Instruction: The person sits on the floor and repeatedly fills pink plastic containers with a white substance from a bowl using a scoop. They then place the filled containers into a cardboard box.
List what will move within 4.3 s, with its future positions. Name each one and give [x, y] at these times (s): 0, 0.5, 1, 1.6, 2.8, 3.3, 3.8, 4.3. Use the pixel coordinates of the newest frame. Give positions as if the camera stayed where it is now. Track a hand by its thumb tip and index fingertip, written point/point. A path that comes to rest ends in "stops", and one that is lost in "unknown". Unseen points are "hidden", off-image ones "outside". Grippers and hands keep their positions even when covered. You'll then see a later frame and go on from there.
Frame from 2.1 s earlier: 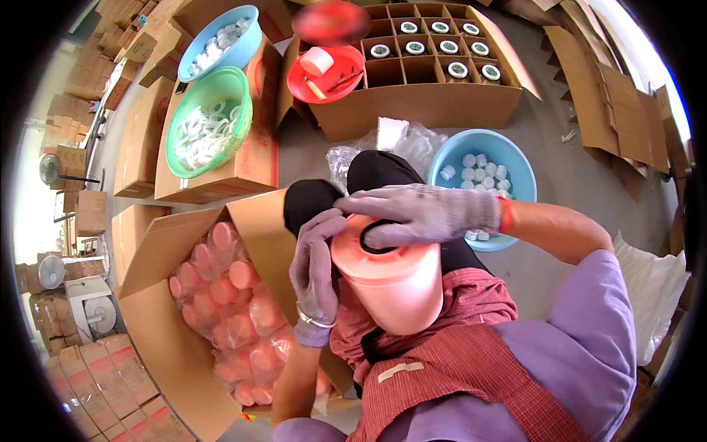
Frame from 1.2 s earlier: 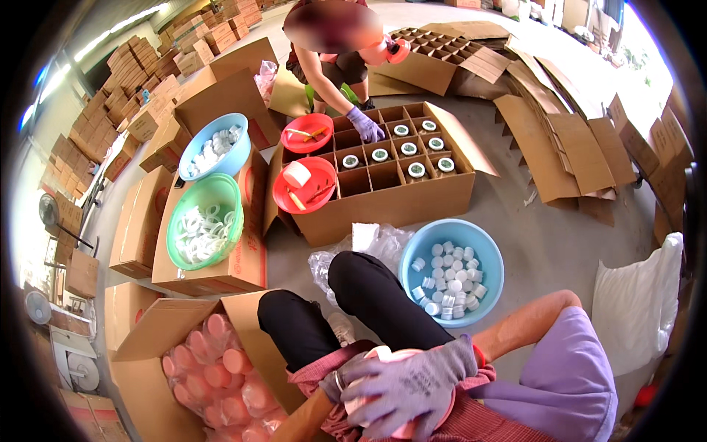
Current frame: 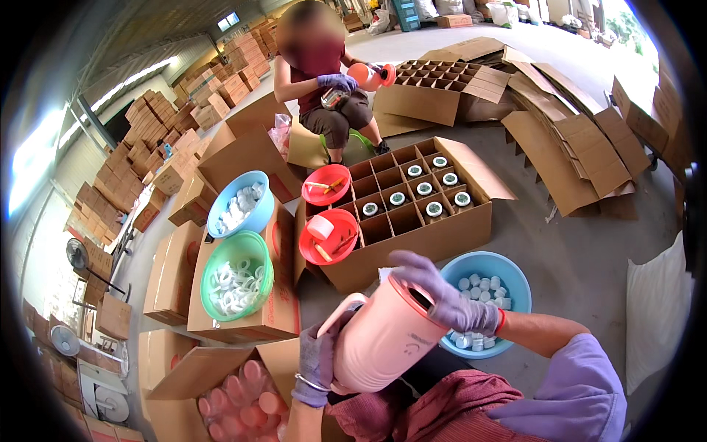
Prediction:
pink thermos jug: [382, 337] [366, 329] [328, 343] [320, 384] [312, 351] [301, 364] [288, 374] [292, 359]
red-handled pliers: [344, 242] [344, 242] [344, 242] [344, 247] [332, 297] [344, 248] [344, 239] [344, 239]
white stopper: hidden hidden hidden hidden hidden hidden [466, 315] [375, 321]
left hand: [341, 326]/[348, 321] [311, 321]/[319, 314] [279, 337]/[288, 335] [276, 379]/[285, 375] [269, 375]/[268, 366] [272, 381]/[266, 360] [278, 391]/[283, 386] [296, 392]/[303, 377]
right hand: [431, 312]/[396, 274] [396, 319]/[366, 267] [350, 352]/[319, 307] [350, 241]/[350, 238] [328, 300]/[343, 315] [349, 243]/[349, 242] [461, 322]/[463, 318] [376, 336]/[370, 302]

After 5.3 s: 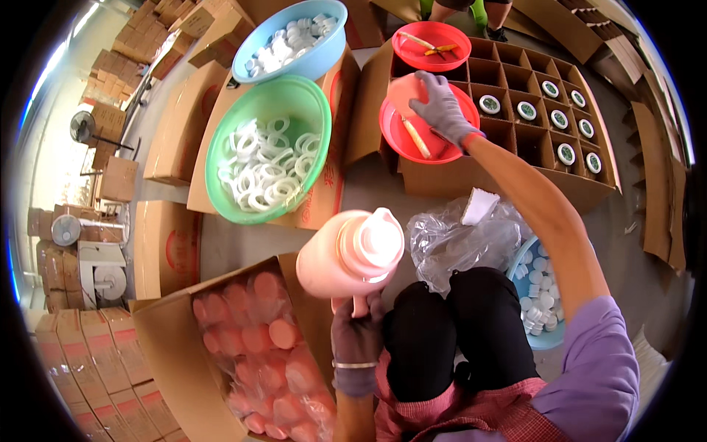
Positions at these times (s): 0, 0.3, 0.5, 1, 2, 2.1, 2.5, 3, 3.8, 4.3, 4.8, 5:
pink thermos jug: [347, 256] [359, 230] [358, 247] [498, 362] [467, 427] [468, 427] outside [476, 416] [472, 409] stops
pink cup lid: [407, 94] [421, 217] [461, 277] [484, 249] [461, 430] [462, 426] outside [479, 386] [476, 371] stops
clear plastic bag: hidden hidden hidden hidden hidden hidden hidden hidden [188, 359] [372, 233] [432, 297] [459, 339]
left hand: [352, 295]/[356, 280] [359, 273]/[378, 260] [361, 298]/[388, 283] [448, 411]/[430, 390] outside/[424, 408] [432, 441]/[431, 406] [482, 415]/[488, 418] [439, 432]/[441, 420] [153, 340]/[146, 311] [361, 294]/[329, 259] [381, 313]/[385, 292] [415, 400]/[412, 366]
right hand: [411, 99]/[418, 73] [446, 204]/[429, 149] [452, 323]/[439, 253] [489, 249]/[451, 246] [449, 433]/[441, 426] [449, 431]/[439, 421] outside [453, 398]/[446, 376] [332, 365]/[279, 311] [377, 144]/[381, 165] [500, 224]/[496, 212] [526, 347]/[534, 339]

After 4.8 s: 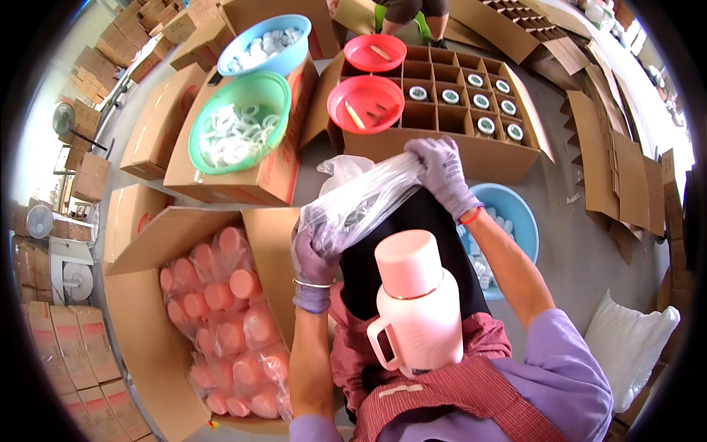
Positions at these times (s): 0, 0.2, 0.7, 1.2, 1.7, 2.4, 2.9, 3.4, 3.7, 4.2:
pink thermos jug: [420, 320] [420, 320] [412, 318] [196, 346] [187, 345] [187, 346] hidden hidden hidden hidden
pink thermos jug: [246, 285] [246, 285] [246, 285] [246, 285] [246, 285] [248, 285] [317, 360] [427, 294] [427, 258] [397, 235]
pink cup lid: [409, 263] [409, 263] [393, 263] [217, 308] [183, 344] [186, 346] hidden hidden hidden hidden
pink cup lid: [243, 282] [243, 282] [243, 282] [243, 282] [243, 282] [238, 277] [145, 339] [419, 117] [380, 90] [368, 90]
clear plastic bag: [359, 201] [380, 216] [409, 297] [186, 357] [182, 348] [187, 348] hidden hidden hidden hidden
left hand: [322, 225]/[326, 213] [359, 307]/[353, 278] [372, 348]/[365, 325] [219, 375]/[217, 369] [206, 356]/[206, 358] [252, 301]/[249, 300] [286, 258]/[292, 231] [395, 271]/[380, 236] [416, 284]/[392, 240] [396, 278]/[395, 239]
right hand: [414, 159]/[410, 150] [455, 253]/[458, 241] [474, 353]/[471, 350] [306, 322]/[283, 315] [351, 272]/[332, 263] [345, 274]/[330, 266] [278, 328]/[243, 228] [414, 134]/[411, 119] [367, 109]/[367, 101] [347, 113]/[349, 111]

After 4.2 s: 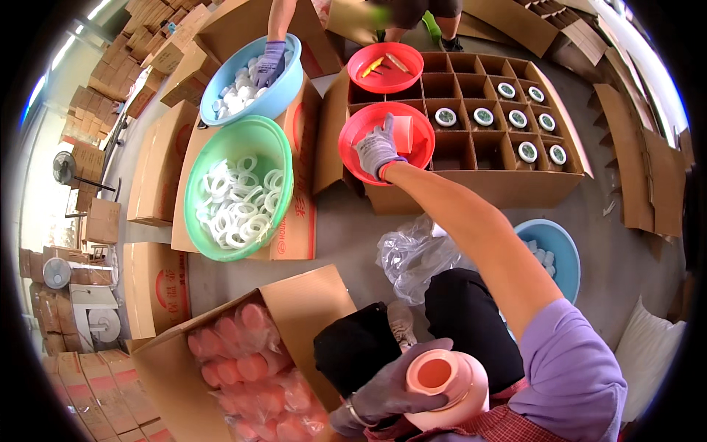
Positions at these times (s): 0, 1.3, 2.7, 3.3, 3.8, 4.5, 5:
pink thermos jug: [447, 392] [346, 383] [426, 347] [400, 328] [377, 296] [359, 294] [383, 294]
small yellow-handled knife: [365, 154] [421, 361] [441, 379] [424, 370] [403, 340] [402, 363] [388, 157]
left hand: [442, 403]/[441, 343] [408, 352]/[381, 357] [431, 342]/[385, 333] [419, 332]/[380, 316] [395, 310]/[345, 283] [392, 316]/[347, 301] [389, 315]/[337, 284]
right hand: [366, 151]/[368, 146] [465, 379]/[434, 355] [460, 393]/[425, 359] [444, 386]/[419, 364] [434, 351]/[409, 320] [426, 371]/[394, 345] [393, 165]/[396, 161]

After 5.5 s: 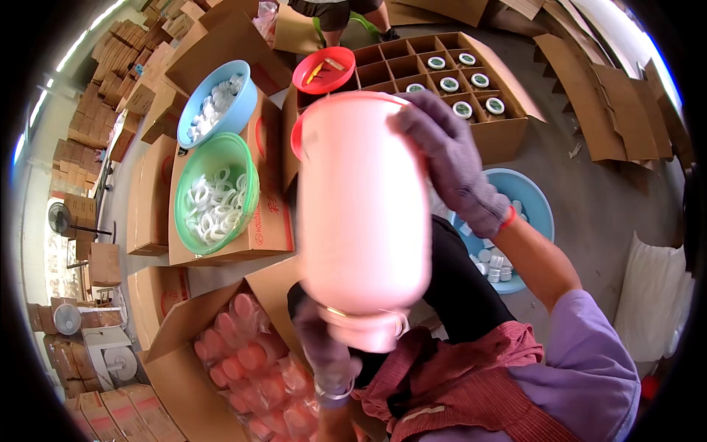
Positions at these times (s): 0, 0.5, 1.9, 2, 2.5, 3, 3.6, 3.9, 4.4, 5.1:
pink thermos jug: [362, 215] [422, 334] [422, 334] [422, 334] [422, 334] [422, 334] [422, 334] [422, 334] [423, 349] [349, 366]
pink thermos base with black center: [356, 99] [428, 322] [376, 176] [411, 131] [420, 123] stops
silver glass thermos liner: [462, 112] [462, 112] [462, 112] [462, 112] [467, 120] [440, 97] [352, 252] [360, 282] [392, 333] [365, 360]
left hand: [323, 320]/[320, 289] [334, 330]/[343, 305] [404, 275]/[401, 235] [407, 278]/[404, 240] [404, 269]/[404, 234] [369, 236]/[355, 207] [285, 246]/[323, 212] [287, 251]/[308, 215] [391, 356]/[372, 295] [332, 367]/[314, 343]
right hand: [387, 135]/[383, 126] [473, 285]/[468, 269] [401, 156]/[397, 152] [406, 134]/[416, 124] [464, 120]/[458, 113] [474, 101]/[471, 63] [417, 270]/[401, 212] [468, 263]/[436, 254] [476, 359]/[465, 309] [384, 403]/[336, 343]

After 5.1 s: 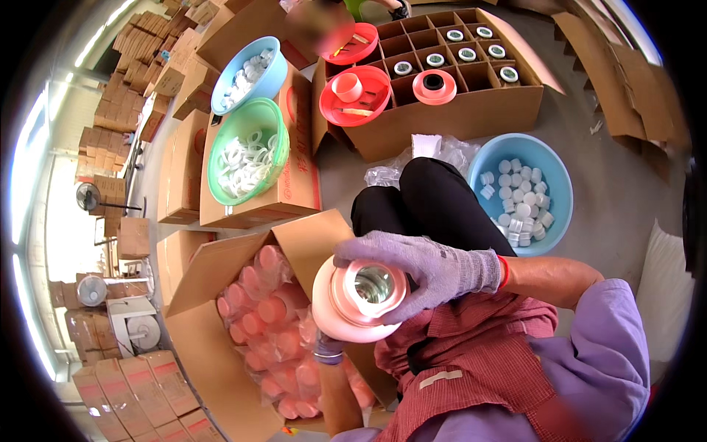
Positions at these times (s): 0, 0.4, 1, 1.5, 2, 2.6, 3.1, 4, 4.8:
pink thermos jug: [359, 298] [350, 279] [435, 257] [421, 252] [430, 274] [440, 291] [482, 303] [452, 229] [409, 211]
pink thermos base with black center: [434, 86] [434, 86] [431, 90] [378, 131] [406, 238] [430, 252] [523, 258] [518, 205] [459, 172]
silver glass thermos liner: [372, 285] [411, 277] [420, 243] [413, 246] hidden hidden hidden hidden hidden
left hand: [346, 311]/[331, 289] [341, 288]/[331, 262] [423, 265]/[419, 239] [403, 157]/[373, 117] [408, 277]/[408, 234] [392, 273]/[406, 229] [446, 285]/[454, 279] [414, 242]/[419, 217] [352, 219]/[358, 205]
right hand: [386, 325]/[342, 253] [406, 325]/[390, 250] [444, 90]/[425, 79] [379, 137]/[376, 123] [409, 168]/[401, 168] [423, 252]/[395, 228] [512, 256]/[495, 240] [488, 186]/[472, 157] [434, 151]/[418, 134]

